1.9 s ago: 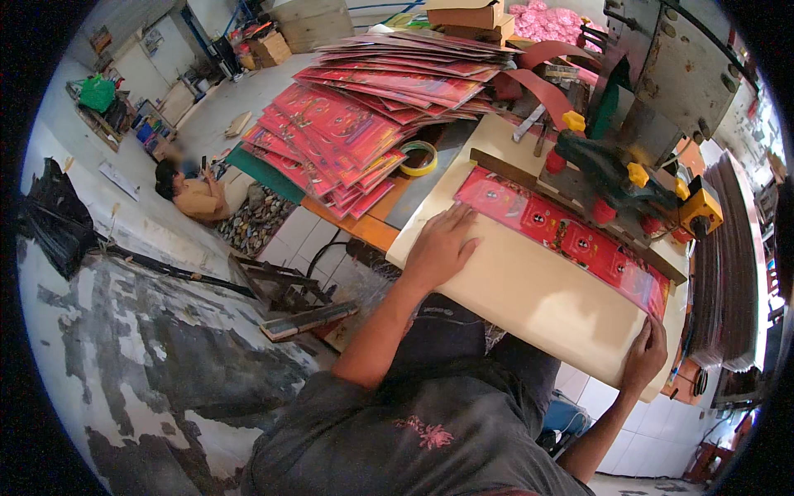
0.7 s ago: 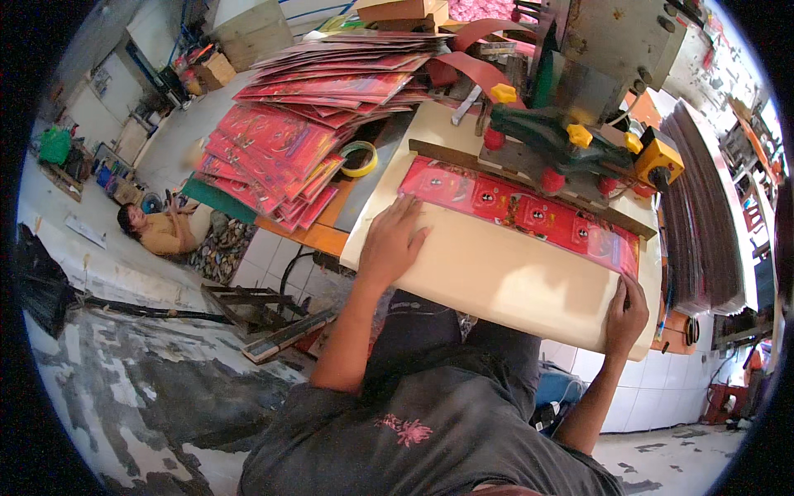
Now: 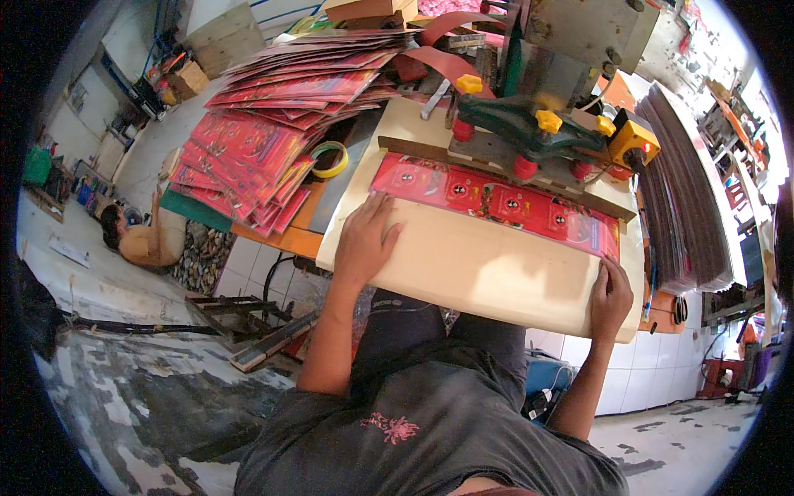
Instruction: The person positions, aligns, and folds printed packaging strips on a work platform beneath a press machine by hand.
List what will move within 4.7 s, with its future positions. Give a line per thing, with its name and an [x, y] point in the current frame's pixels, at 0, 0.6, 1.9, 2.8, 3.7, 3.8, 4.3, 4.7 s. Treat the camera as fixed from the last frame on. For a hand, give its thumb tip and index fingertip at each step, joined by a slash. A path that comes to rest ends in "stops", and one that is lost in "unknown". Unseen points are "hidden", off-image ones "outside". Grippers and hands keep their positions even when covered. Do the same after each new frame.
long red printed packaging strip: [500, 203] [500, 203] [503, 201] [509, 202] [504, 202] [505, 202] [506, 201] [493, 239]
left hand: [399, 226]/[390, 197] [394, 226]/[386, 198] [406, 194]/[400, 171] [377, 165]/[374, 155] [368, 167]/[375, 153] [368, 167]/[374, 154] [363, 167]/[370, 155] [353, 190]/[360, 186]
right hand: [606, 268]/[607, 258] [605, 270]/[604, 262] [603, 244]/[610, 233] [626, 237]/[628, 226] [618, 233]/[615, 220] [618, 233]/[616, 220] [622, 236]/[619, 223] [638, 248]/[640, 244]

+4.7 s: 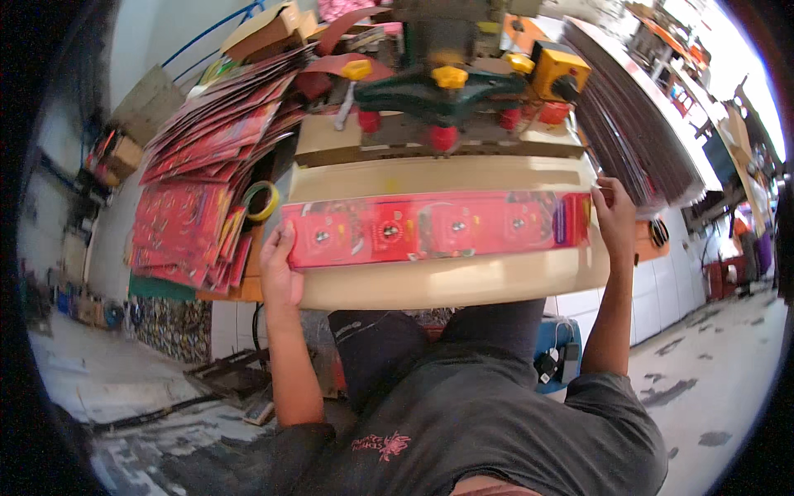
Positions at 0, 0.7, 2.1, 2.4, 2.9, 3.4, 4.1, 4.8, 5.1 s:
long red printed packaging strip: [437, 227] [424, 238] [366, 240] [368, 241] [354, 244] [357, 245] [343, 269] [363, 257] [360, 258]
thin clear plastic trim: hidden hidden hidden [627, 183] hidden hidden [624, 204] [633, 195] [639, 191]
left hand: [288, 225]/[294, 218] [287, 222]/[281, 197] [222, 249]/[212, 224] [185, 258]/[176, 237] [170, 264]/[162, 245] [166, 265]/[157, 244] [168, 287]/[161, 267] [184, 276]/[180, 259] [182, 279]/[178, 262]
right hand: [593, 186]/[594, 182] [285, 193]/[286, 178] [497, 210]/[494, 200] [660, 193]/[665, 187] [598, 201]/[597, 188] [459, 218]/[456, 207] [646, 190]/[648, 196] [677, 182]/[677, 189] [687, 180]/[687, 188]

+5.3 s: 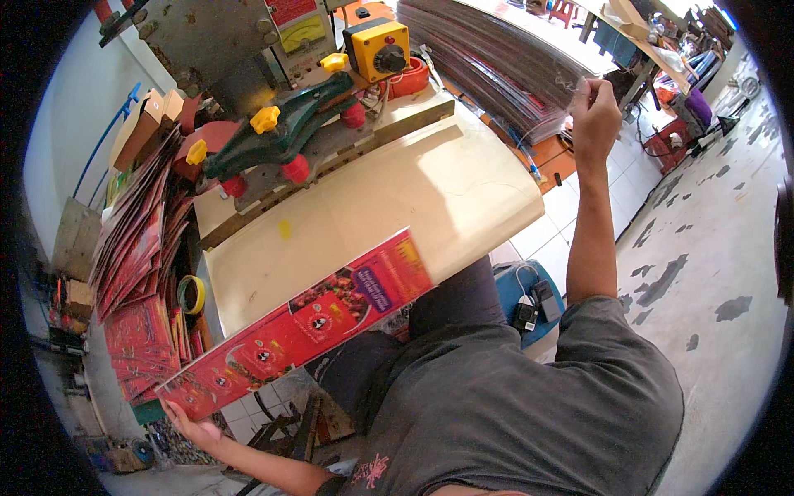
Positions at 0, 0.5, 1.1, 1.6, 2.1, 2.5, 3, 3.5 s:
long red printed packaging strip: [300, 329] [297, 323] [289, 301] [313, 275] [353, 247] [351, 256] [342, 269] [341, 262]
thin clear plastic trim: [564, 87] [466, 187] hidden hidden hidden hidden hidden hidden
left hand: [169, 404]/[161, 391] [172, 404]/[167, 391] [174, 396]/[169, 382] [183, 383]/[182, 368] [225, 375]/[231, 371] [211, 388]/[211, 373] [212, 410]/[211, 379] [223, 364]/[229, 370]
right hand: [580, 78]/[585, 85] [490, 142]/[484, 142] [445, 271]/[429, 263] [428, 198]/[433, 202] [491, 135]/[481, 146] [488, 137]/[481, 153] [483, 140]/[478, 151] [500, 140]/[489, 137]

